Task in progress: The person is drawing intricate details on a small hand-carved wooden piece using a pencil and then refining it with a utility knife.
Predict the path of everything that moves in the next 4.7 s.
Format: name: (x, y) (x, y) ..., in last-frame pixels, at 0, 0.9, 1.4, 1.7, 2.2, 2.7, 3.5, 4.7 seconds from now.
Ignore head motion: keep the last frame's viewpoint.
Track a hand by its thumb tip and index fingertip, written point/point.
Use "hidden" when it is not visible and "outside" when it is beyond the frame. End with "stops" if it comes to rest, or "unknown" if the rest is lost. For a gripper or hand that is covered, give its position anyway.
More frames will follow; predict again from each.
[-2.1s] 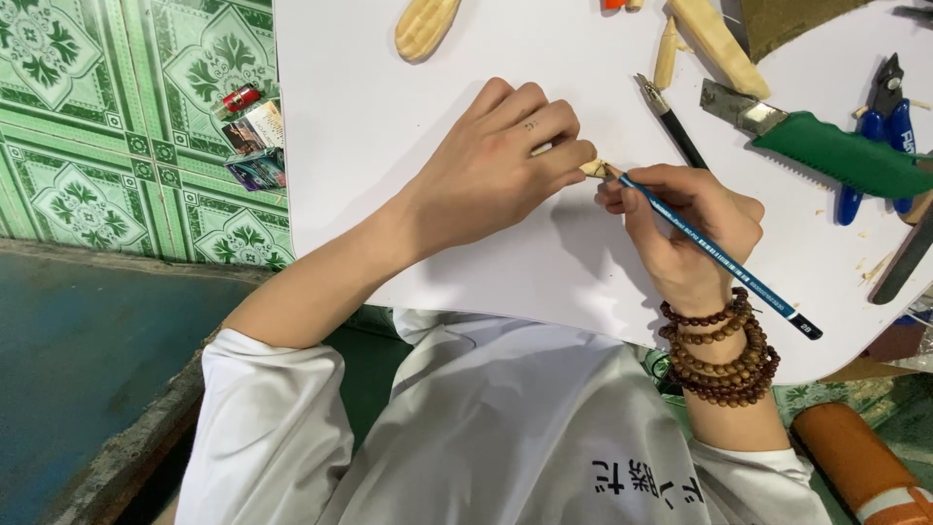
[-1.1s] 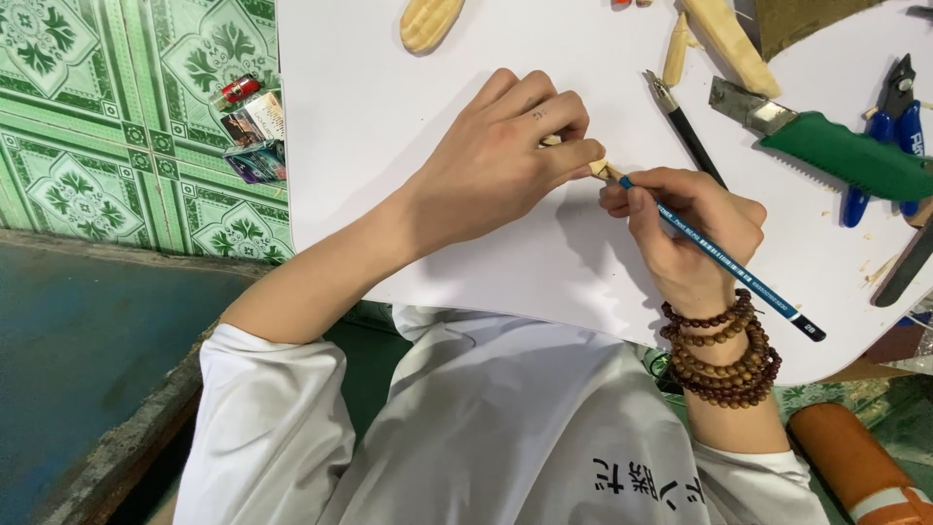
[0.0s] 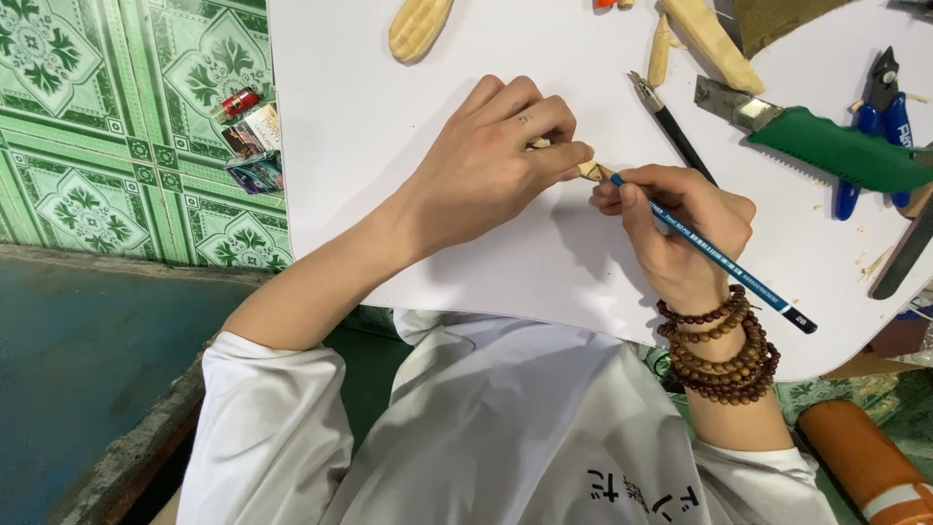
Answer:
blue pencil: (709, 249) (706, 248) (645, 231) (602, 182) stops
small carved wooden piece with pencil marks: (585, 168) (579, 172) (585, 160) (587, 172) (563, 136) (543, 144) (556, 168) (557, 158)
green utility knife: (816, 143) (816, 143) (816, 143) (816, 143) (833, 146) (809, 138) (621, 219) (626, 222)
black craft knife: (672, 128) (672, 128) (672, 128) (680, 116) (686, 160) (656, 141) stops
long wooden block: (711, 41) (711, 41) (711, 41) (711, 41) (711, 41) outside outside outside
left hand: (563, 144)/(576, 156) (562, 148)/(567, 175) (550, 145)/(572, 161) (554, 159)/(558, 183) (564, 155)/(588, 112) (549, 178)/(597, 114) (528, 220)/(600, 139) (552, 217)/(592, 136)
right hand: (628, 183)/(624, 176) (628, 184)/(619, 180) (679, 171)/(642, 151) (719, 172)/(694, 143) (690, 168)/(700, 157) (783, 154)/(853, 106) (608, 235)/(649, 174) (612, 235)/(657, 176)

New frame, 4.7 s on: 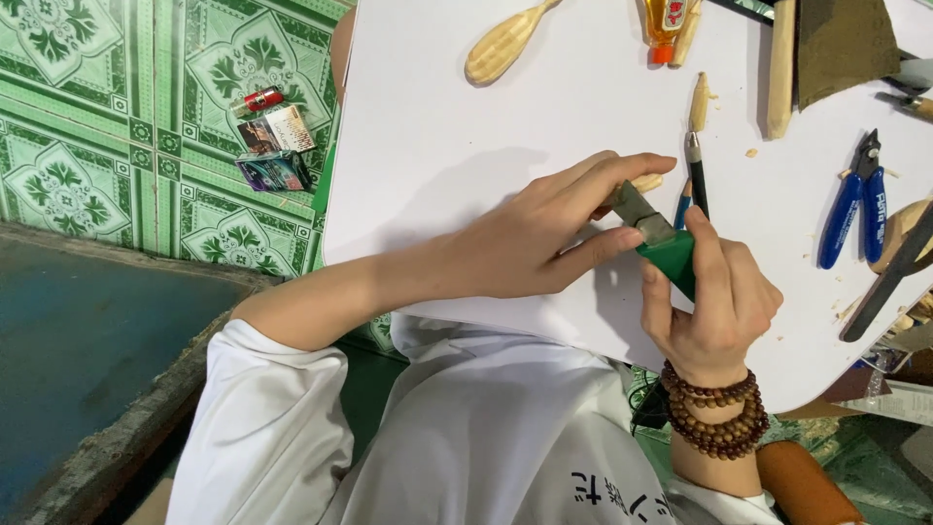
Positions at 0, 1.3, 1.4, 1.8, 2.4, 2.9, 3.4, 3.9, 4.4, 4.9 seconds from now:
blue pencil: (681, 213) (681, 213) (681, 213) (681, 213) (681, 213) (681, 213) (681, 213) (681, 213) (681, 213) (645, 276)
green utility knife: (668, 251) (665, 253) (666, 254) (665, 245) (667, 246) (708, 238) (667, 249) (666, 246) (777, 206) (794, 207)
left hand: (634, 235)/(668, 170) (629, 230)/(673, 168) (628, 233)/(675, 167) (633, 220)/(660, 178) (630, 217)/(670, 161) (635, 214)/(661, 171) (629, 217)/(665, 153) (632, 218)/(665, 175) (621, 200)/(655, 163) (622, 198)/(640, 165)
right hand: (654, 261)/(696, 213) (653, 264)/(687, 219) (653, 265)/(687, 220) (652, 254)/(690, 215) (652, 255)/(690, 214) (685, 247)/(737, 208) (653, 259)/(693, 212) (650, 253)/(696, 214) (759, 207)/(809, 185) (666, 236)/(650, 221)

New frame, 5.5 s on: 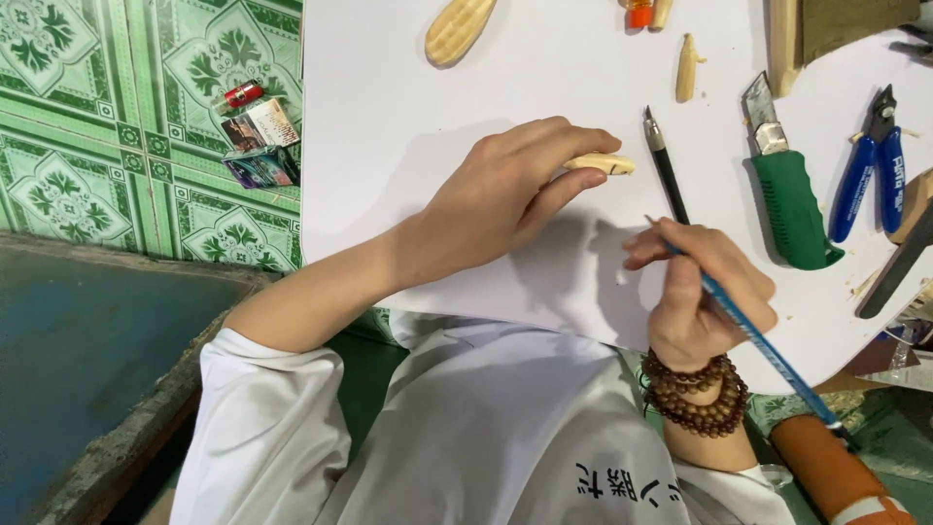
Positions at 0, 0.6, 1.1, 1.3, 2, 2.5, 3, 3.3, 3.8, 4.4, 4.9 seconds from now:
blue pencil: (751, 332) (770, 297) (668, 325) (652, 316) (657, 304) (655, 312) (645, 312) (645, 310) (674, 315) (662, 316) (700, 297)
small carved wooden piece with pencil marks: (601, 165) (593, 170) (600, 166) (617, 175) (630, 177) (613, 174) (614, 184) (613, 182) (594, 179) (620, 181) (592, 182)
green utility knife: (786, 181) (803, 195) (655, 249) (639, 240) (657, 236) (649, 242) (640, 244) (643, 243) (679, 242) (653, 241) (730, 212)
left hand: (596, 176)/(613, 148) (596, 181)/(630, 133) (583, 181)/(628, 155) (590, 211)/(648, 158) (597, 201)/(647, 162) (590, 217)/(630, 176) (596, 224)/(630, 179) (595, 221)/(619, 185) (607, 232)/(619, 174) (600, 233)/(639, 169) (595, 208)/(617, 175)
right hand: (683, 252)/(665, 222) (767, 229)/(823, 202) (646, 270)/(686, 230) (635, 262)/(674, 217) (647, 256)/(699, 214) (645, 258)/(680, 214) (631, 265)/(675, 215) (632, 262)/(683, 213) (664, 266)/(716, 207) (644, 264)/(682, 207) (704, 231)/(772, 186)

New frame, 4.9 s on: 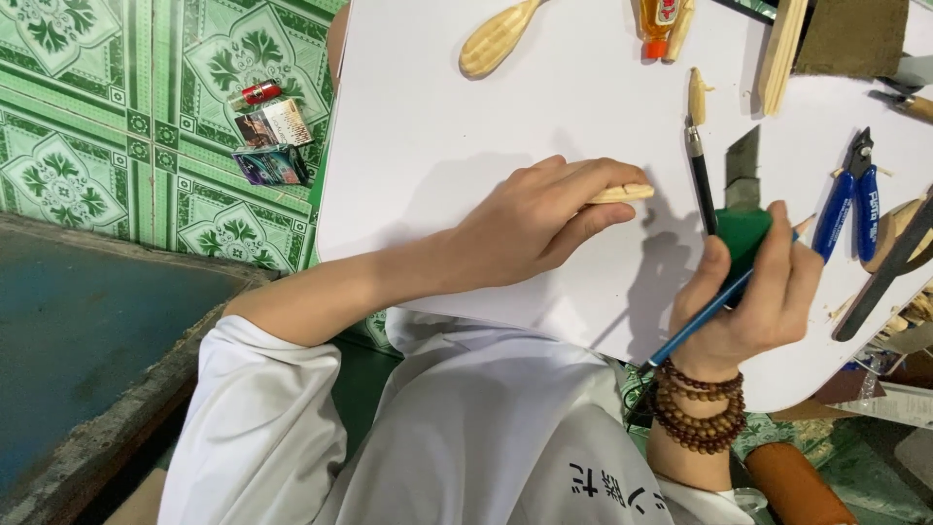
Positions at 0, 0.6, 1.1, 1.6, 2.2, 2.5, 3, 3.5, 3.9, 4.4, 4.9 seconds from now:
blue pencil: (720, 299) (761, 323) (721, 267) (712, 266) (710, 266) (719, 267) (710, 263) (713, 265) (713, 263) (713, 264) (720, 263)
green utility knife: (741, 229) (790, 206) stops
left hand: (623, 215)/(642, 188) (615, 186)/(622, 169) (604, 165)/(586, 182) (572, 148)/(586, 181) (573, 152)/(579, 184) (601, 175)/(582, 181) (599, 166)/(578, 184) (590, 157)/(578, 186) (596, 161)/(578, 186) (591, 157)/(576, 186) (590, 157)/(582, 189)
right hand: (717, 245)/(778, 208) (733, 252)/(738, 222) (647, 201)/(647, 194) (644, 196)/(639, 196) (642, 198)/(637, 195) (650, 198)/(648, 196) stops

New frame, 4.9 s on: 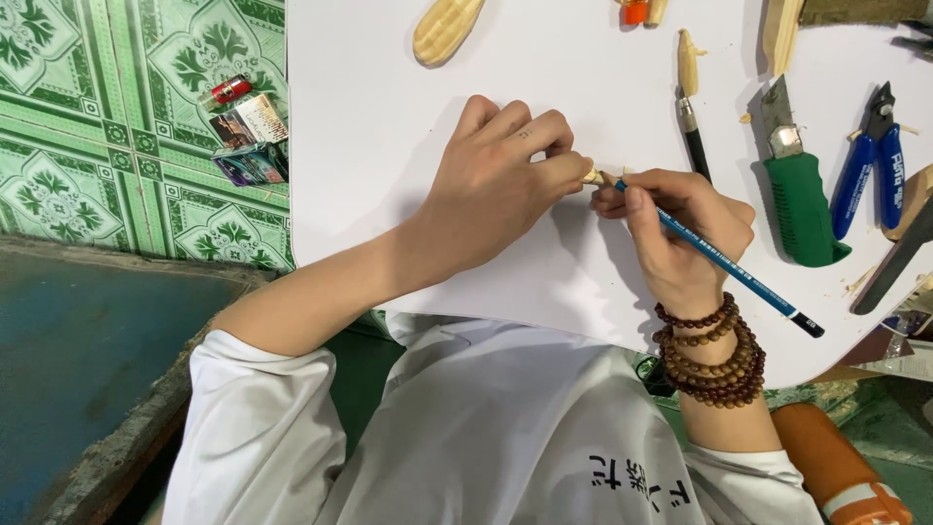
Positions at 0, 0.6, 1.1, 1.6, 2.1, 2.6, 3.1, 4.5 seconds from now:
blue pencil: (711, 255) (712, 258) (709, 259) (711, 260) (711, 260) (717, 258) (727, 253) (639, 247)
left hand: (563, 144)/(557, 180) (568, 150)/(565, 179) (559, 145)/(564, 179) (560, 144)/(564, 180) (567, 147)/(567, 181) (589, 170)/(583, 155) (591, 158)/(586, 151) (584, 183)/(587, 160)
right hand: (631, 184)/(629, 181) (630, 189)/(622, 186) (627, 190)/(622, 186) (627, 190)/(622, 186) (627, 190)/(623, 187) (660, 189)/(657, 175) (660, 184)/(652, 169) (668, 211)/(645, 185)

